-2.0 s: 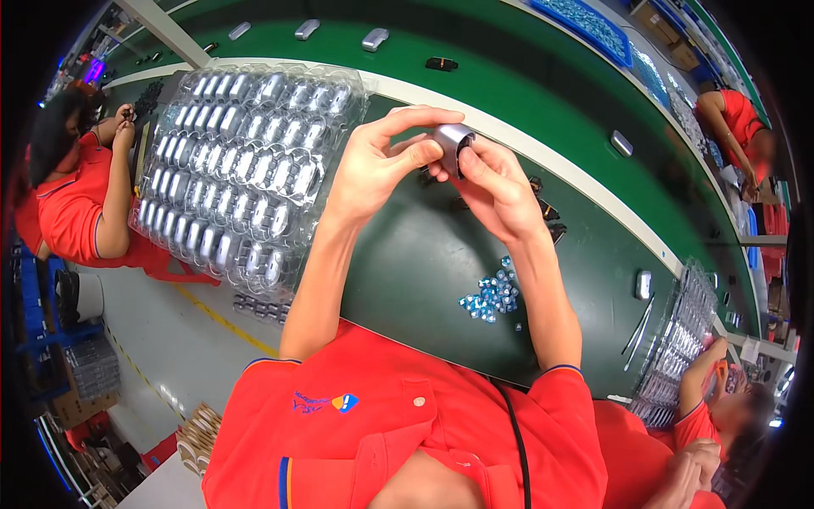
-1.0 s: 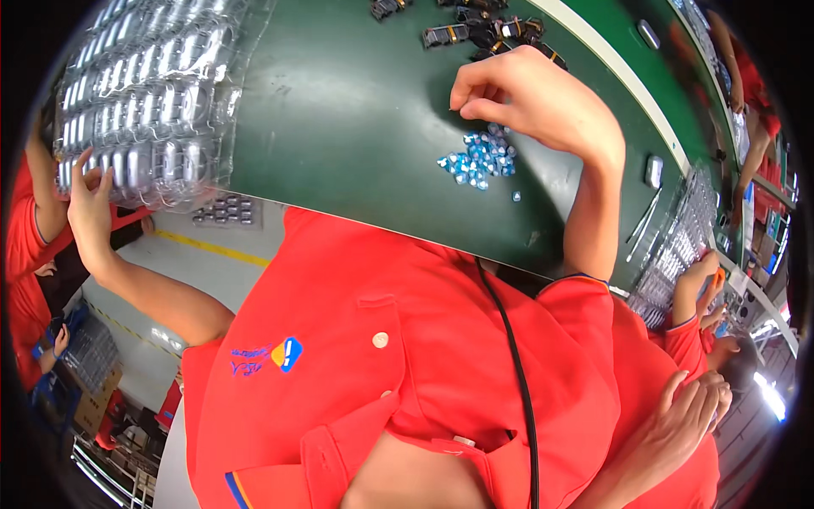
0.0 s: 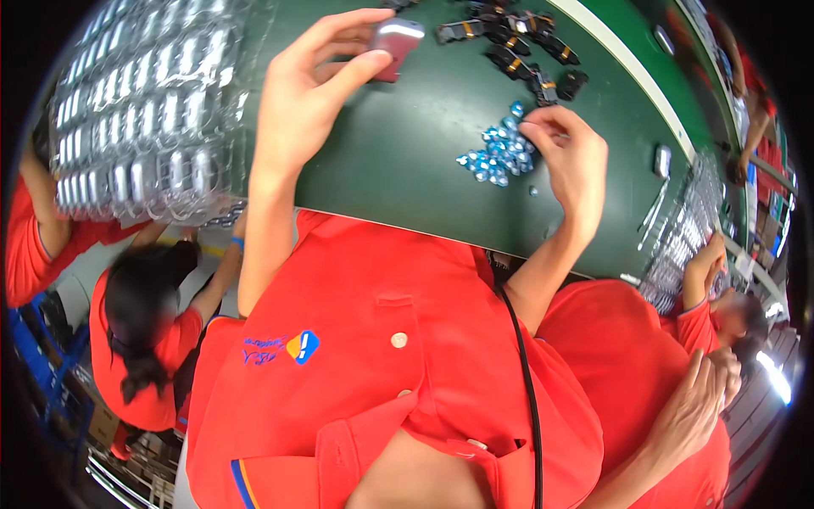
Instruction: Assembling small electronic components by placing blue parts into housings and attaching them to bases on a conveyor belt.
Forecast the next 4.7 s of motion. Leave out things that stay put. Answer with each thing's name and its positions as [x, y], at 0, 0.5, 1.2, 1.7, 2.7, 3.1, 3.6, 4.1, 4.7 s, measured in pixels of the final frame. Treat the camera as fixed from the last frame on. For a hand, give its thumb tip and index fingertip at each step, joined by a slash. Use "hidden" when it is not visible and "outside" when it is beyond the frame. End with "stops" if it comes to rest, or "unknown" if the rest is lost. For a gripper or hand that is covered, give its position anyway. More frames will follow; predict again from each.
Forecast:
silver case housing: [397, 46] outside outside outside outside outside outside outside outside
small blue part: [521, 126] outside hidden hidden hidden hidden hidden hidden hidden
left hand: [380, 57]/[380, 18] [347, 3]/outside outside outside outside outside outside outside outside
right hand: [525, 130]/[530, 120] outside outside outside outside outside outside outside outside

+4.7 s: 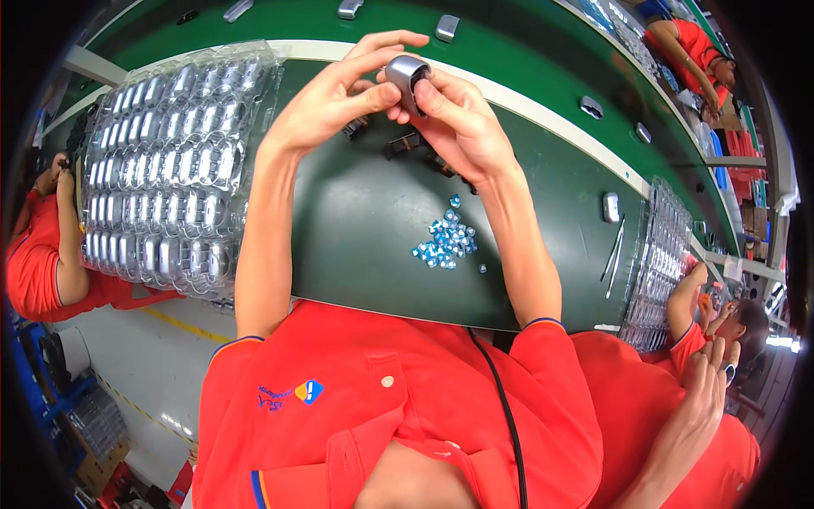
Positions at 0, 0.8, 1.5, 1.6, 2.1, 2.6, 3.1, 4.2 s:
silver case housing: [407, 79] [616, 119] stops
silver case housing: [446, 27] [459, 41] [454, 45] [449, 46] [458, 54] [470, 53] [574, 89] [574, 89]
silver case housing: [350, 8] hidden hidden hidden hidden hidden [431, 30] [425, 34]
black electronic base: hidden [472, 127] [472, 49] [466, 49] [471, 59] [481, 53] hidden hidden
black electronic base: hidden hidden [458, 126] [458, 126] [458, 126] [458, 126] [458, 126] [467, 102]
left hand: [402, 86]/[420, 62] [471, 35]/[467, 24] [453, 51]/[458, 34] [445, 58]/[460, 35] [448, 61]/[467, 40] [464, 52]/[476, 40] [434, 22]/[425, 7] [431, 31]/[428, 9]
right hand: [425, 81]/[385, 77] [474, 111]/[492, 118] [472, 56]/[480, 41] [466, 56]/[476, 41] [483, 58]/[452, 47] [481, 52]/[452, 47] [499, 89]/[512, 83] [476, 106]/[488, 94]

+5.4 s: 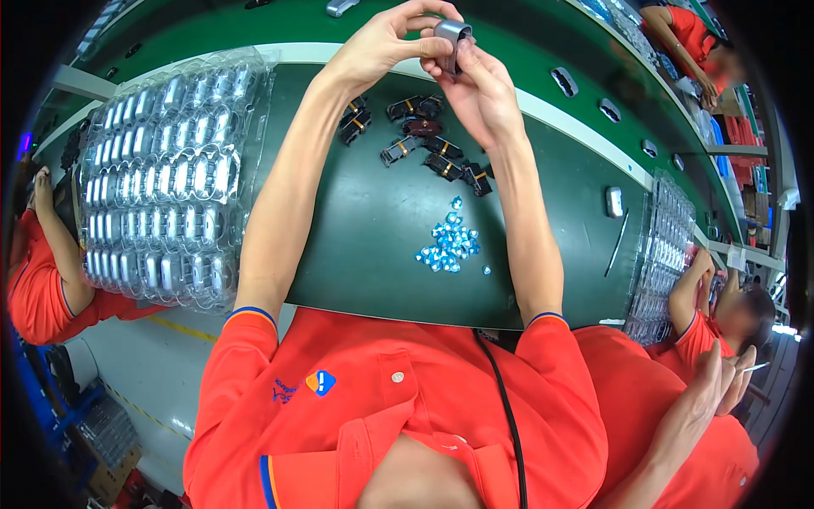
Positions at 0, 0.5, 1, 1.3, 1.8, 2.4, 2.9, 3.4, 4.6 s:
silver case housing: [450, 45] [497, 39] [605, 109] stops
silver case housing: [341, 5] [361, 6] [370, 4] [373, 5] outside outside [443, 17] hidden [430, 10]
black electronic base: hidden hidden outside [267, 4] outside outside [458, 11] hidden hidden
left hand: [443, 46]/[448, 20] outside [390, 11]/outside [388, 18]/[374, 5] [374, 8]/outside [438, 7]/outside [447, 15]/outside [466, 9]/outside [361, 28]/[370, 20]
right hand: [463, 43]/[432, 39] [490, 41]/[502, 31] outside outside outside [454, 18]/outside [467, 11]/[437, 9] [542, 67]/[523, 58] [338, 223]/[344, 183]

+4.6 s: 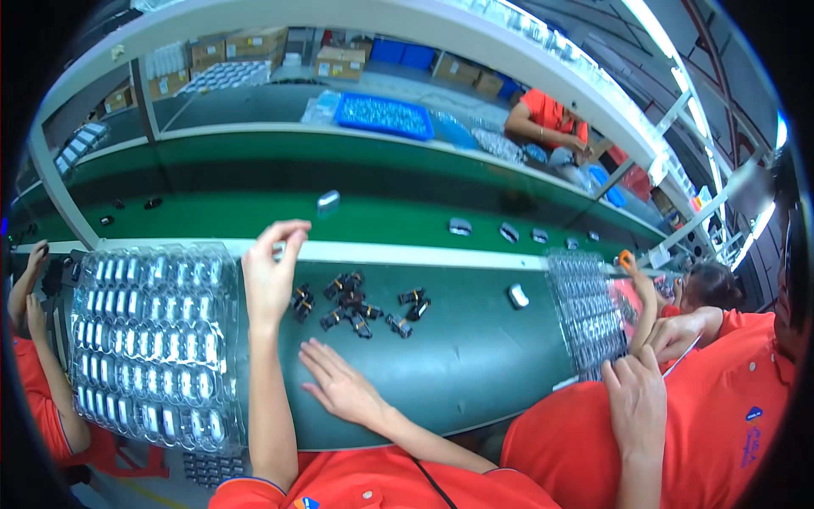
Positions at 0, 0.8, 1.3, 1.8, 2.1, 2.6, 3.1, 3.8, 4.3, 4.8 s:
pile of small blue parts: hidden [313, 380] [319, 370] [326, 361] stops
left hand: [300, 234]/[304, 226] [169, 357]/[172, 347] [166, 261]/[152, 249] [163, 252]/[152, 241] [317, 149]/[308, 139] [412, 133]/[406, 118] [411, 125]/[405, 116] [399, 90]/[391, 96] [397, 82]/[394, 90] [376, 60]/[370, 76]
right hand: [306, 384]/[304, 352] [310, 368]/[298, 361] [307, 352]/[297, 345] [316, 341]/[308, 336] [445, 226]/[440, 224] [436, 252]/[431, 253] [425, 242]/[424, 242] [425, 242]/[423, 242] [425, 239]/[423, 240] [434, 230]/[432, 234]

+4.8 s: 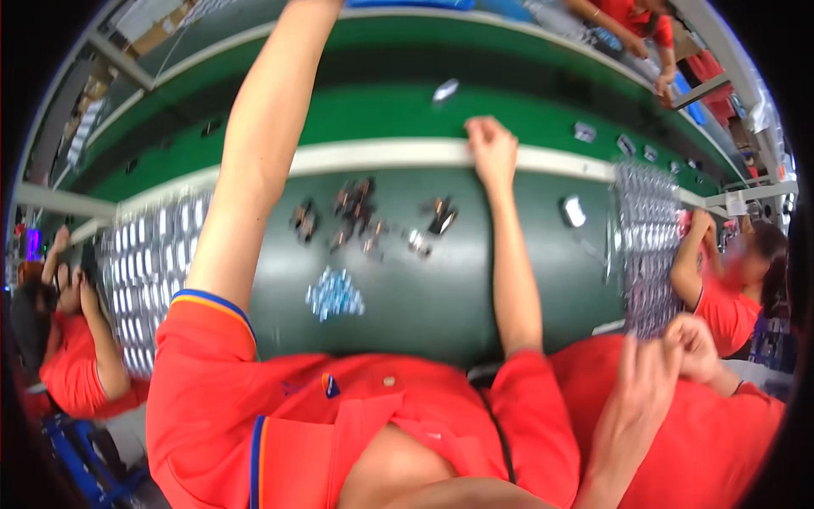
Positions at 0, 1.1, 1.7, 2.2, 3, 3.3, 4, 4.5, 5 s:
silver case housing: hidden hidden hidden hidden hidden hidden [173, 203] [238, 145] [305, 147]
left hand: outside [353, 262]/[342, 253] [360, 274]/[351, 258] [352, 266]/[349, 255] [336, 251]/[337, 241] [343, 249]/[345, 232] [174, 205]/[164, 199] [209, 156]/[209, 130] [304, 168]/[301, 142]
right hand: [482, 129]/[480, 132] [461, 115]/[462, 115] [451, 116]/[454, 116] [359, 202]/[364, 194] [371, 229]/[374, 224] [356, 199]/[353, 195] [365, 172]/[364, 169] [313, 161]/[307, 148] [333, 144]/[329, 133]

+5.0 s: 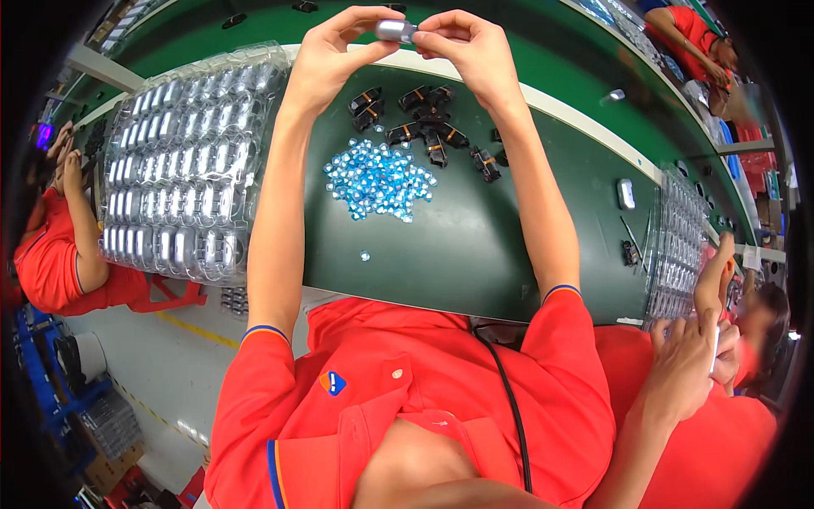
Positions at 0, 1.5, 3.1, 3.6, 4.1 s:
silver case housing: [394, 29] [355, 42] [346, 80] [472, 23] [403, 54]
black electronic base: [396, 8] [382, 34] hidden hidden hidden
left hand: [390, 44]/[395, 19] [359, 51]/[361, 26] [315, 70]/[331, 37] [177, 132]/[175, 120] [171, 275]/[150, 254]
right hand: [422, 39]/[419, 30] [393, 50]/[394, 22] outside [475, 23]/[475, 13] [347, 105]/[349, 99]

